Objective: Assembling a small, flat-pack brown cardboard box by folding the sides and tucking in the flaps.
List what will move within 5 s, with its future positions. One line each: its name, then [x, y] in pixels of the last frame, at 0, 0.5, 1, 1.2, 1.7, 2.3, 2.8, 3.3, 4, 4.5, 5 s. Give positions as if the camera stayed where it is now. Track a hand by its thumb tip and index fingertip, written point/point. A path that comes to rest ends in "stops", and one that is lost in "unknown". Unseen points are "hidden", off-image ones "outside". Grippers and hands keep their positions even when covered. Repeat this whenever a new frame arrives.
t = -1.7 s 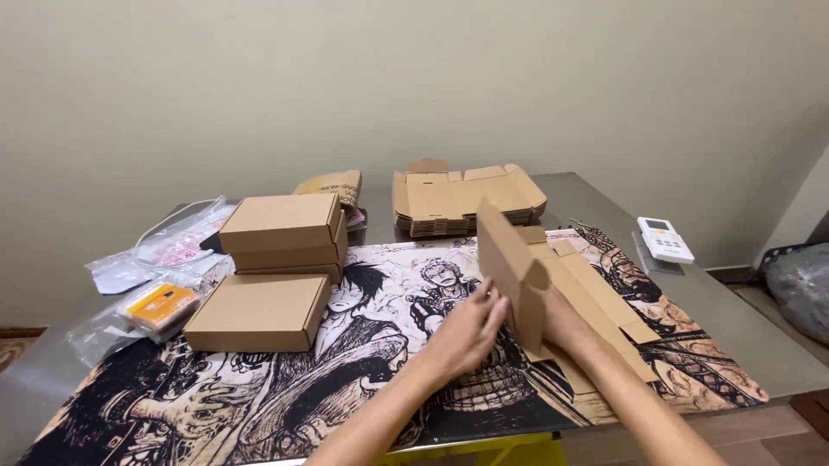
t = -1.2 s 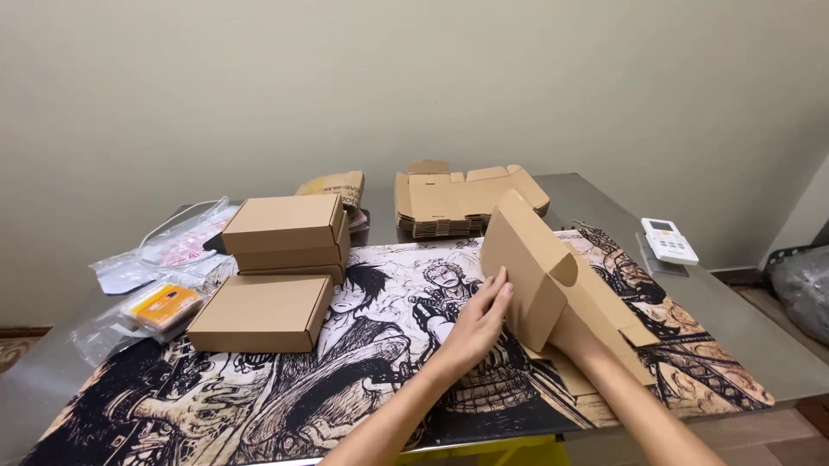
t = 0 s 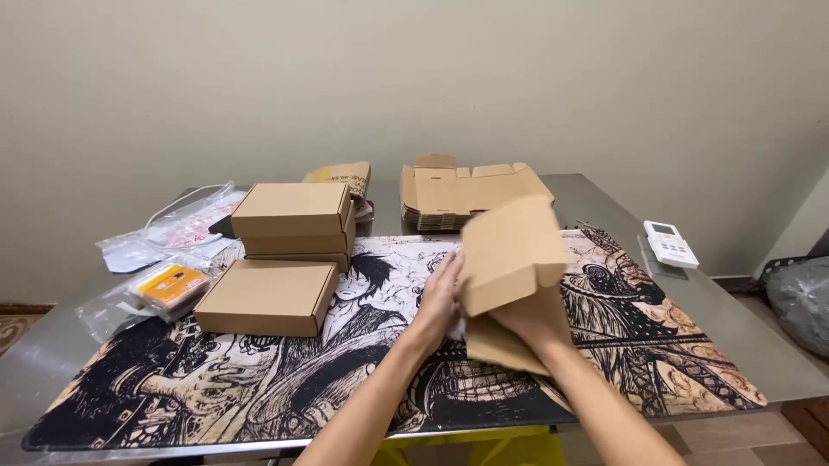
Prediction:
brown cardboard mailer box: [513, 278] [486, 284] [483, 281] [483, 282] [484, 260] [489, 236] [467, 225] [457, 208] [447, 210] [458, 196] [466, 193]
left hand: [466, 255]/[454, 255] [427, 236]/[452, 243] [391, 242]/[431, 245] [400, 227]/[430, 242] [450, 242]/[418, 229] [477, 248]/[442, 247] [436, 250]/[440, 237] [437, 257]/[425, 247] [437, 251]/[415, 238] [415, 228]/[426, 241] [434, 241]/[422, 233]
right hand: [456, 300]/[460, 293] [525, 265]/[548, 238] [500, 280]/[495, 262] [499, 278]/[496, 258] [501, 261]/[504, 240] [543, 230]/[541, 222] [492, 258]/[493, 236] [492, 263]/[490, 249] [496, 275]/[465, 253] [487, 275]/[491, 242] [486, 265]/[499, 251]

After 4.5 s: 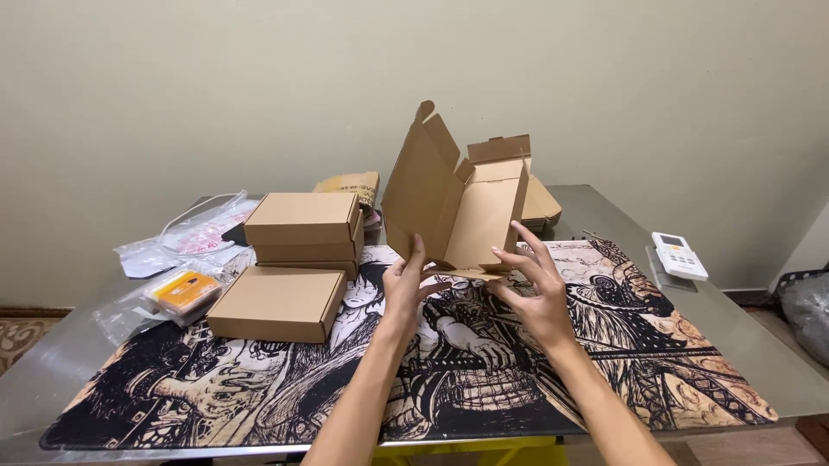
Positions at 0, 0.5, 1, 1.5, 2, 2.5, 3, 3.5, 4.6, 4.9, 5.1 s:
brown cardboard mailer box: [461, 207] [469, 204] [456, 201] [462, 215] [470, 233] [485, 230] [481, 198] [490, 209] [466, 227] [481, 245] [466, 233]
left hand: [418, 237]/[430, 251] [437, 251]/[426, 243] [446, 261]/[420, 247] [460, 266]/[433, 261] [456, 275]/[439, 284] [458, 263]/[443, 274] [464, 261]/[433, 229] [453, 267]/[428, 243] [413, 245]/[419, 252] [420, 253]/[431, 260] [421, 251]/[432, 260]
right hand: [489, 285]/[493, 252] [488, 275]/[500, 261] [482, 285]/[513, 233] [469, 311]/[468, 280] [469, 324]/[468, 291] [460, 321]/[461, 287] [486, 285]/[493, 250] [478, 281]/[481, 265] [615, 242]/[551, 235] [568, 260]/[543, 255] [555, 248]/[519, 240]

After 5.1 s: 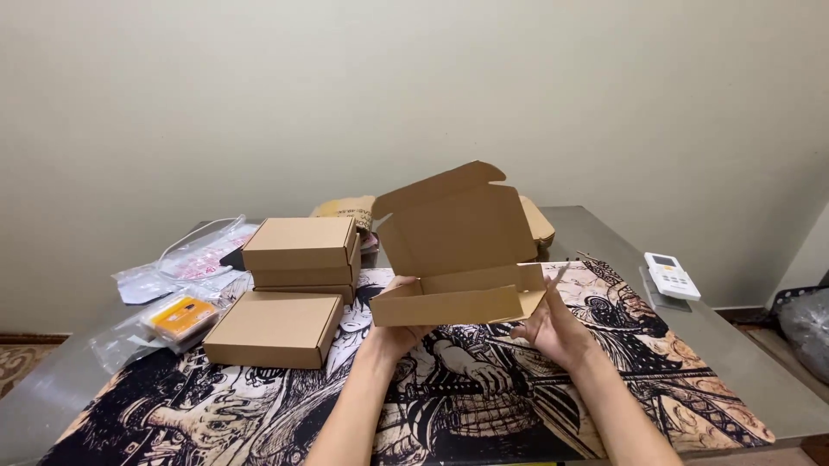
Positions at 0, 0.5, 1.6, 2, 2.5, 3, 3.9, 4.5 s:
brown cardboard mailer box: [460, 259] [477, 293] [505, 249] [515, 249] [513, 236] [465, 250] [550, 288] [544, 291]
left hand: [416, 277]/[427, 285] [419, 286]/[430, 295] [474, 299]/[483, 285] [517, 342]/[497, 293] [495, 314]/[487, 320] [496, 310]/[493, 316] [502, 335]/[485, 288] [501, 347]/[487, 319]
right hand: [547, 273]/[512, 265] [520, 322]/[512, 314] [548, 271]/[541, 262] [558, 273]/[544, 269] [558, 268]/[548, 259] [509, 282]/[501, 279] [494, 293]/[510, 292] [491, 304]/[496, 319]

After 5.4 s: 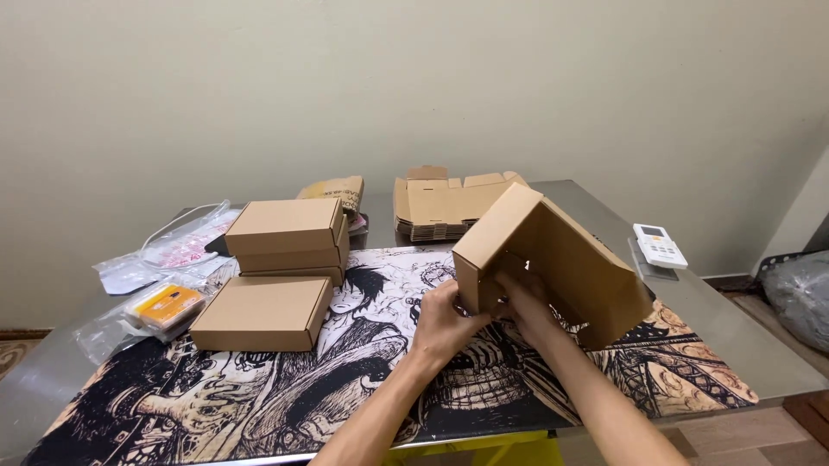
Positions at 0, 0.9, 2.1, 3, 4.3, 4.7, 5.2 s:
brown cardboard mailer box: [540, 259] [488, 238] [456, 227] [454, 230] [502, 240] [492, 240] [482, 262]
left hand: [493, 316]/[478, 301] [483, 307]/[471, 294] [476, 292]/[473, 300] [470, 289]/[457, 297] [502, 316]/[469, 261] [439, 270]/[402, 225] [446, 277]/[410, 223]
right hand: [488, 263]/[494, 274] [502, 254]/[498, 266] [486, 267]/[489, 270] [496, 259]/[498, 253] [499, 256]/[495, 263] [515, 240]/[515, 259] [519, 249]/[516, 253]

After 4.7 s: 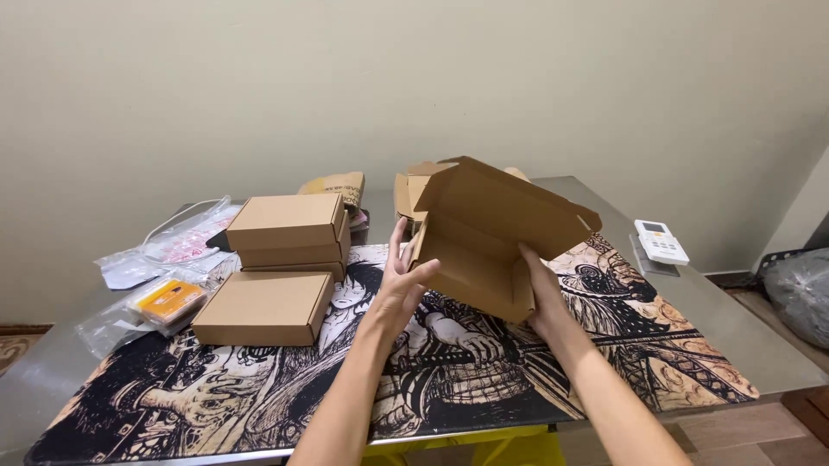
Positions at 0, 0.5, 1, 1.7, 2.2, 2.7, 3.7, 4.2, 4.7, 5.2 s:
brown cardboard mailer box: [492, 237] [482, 259] [465, 255] [459, 231] [461, 233] [474, 236] [473, 245] [460, 262] [450, 266] [445, 264]
left hand: [440, 266]/[402, 222] [446, 273]/[411, 219] [410, 256]/[405, 229] [442, 258]/[391, 236] [450, 262]/[388, 233] [473, 303]/[421, 240] [472, 286]/[417, 240] [456, 271]/[397, 240] [434, 250]/[378, 228] [432, 246]/[383, 220]
right hand: [516, 237]/[516, 255] [519, 246]/[517, 250] [498, 265]/[525, 249] [518, 240]/[518, 224] [518, 241]/[514, 229] [526, 240]/[520, 239] [531, 247]/[524, 253] [538, 239]/[526, 239] [516, 242]/[525, 233] [524, 237]/[511, 240]

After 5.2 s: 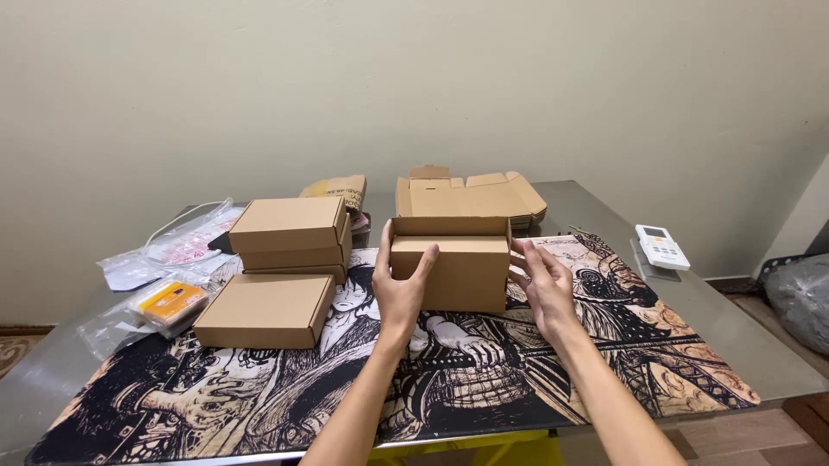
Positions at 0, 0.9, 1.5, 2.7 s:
brown cardboard mailer box: [449, 267] [457, 266] [460, 266] [403, 268]
left hand: [437, 248]/[388, 222] [420, 243]/[394, 219] [421, 245]/[400, 221] [384, 293]/[367, 249]
right hand: [528, 240]/[515, 242] [512, 253]/[519, 237] [513, 251]/[521, 238] [456, 299]/[450, 300]

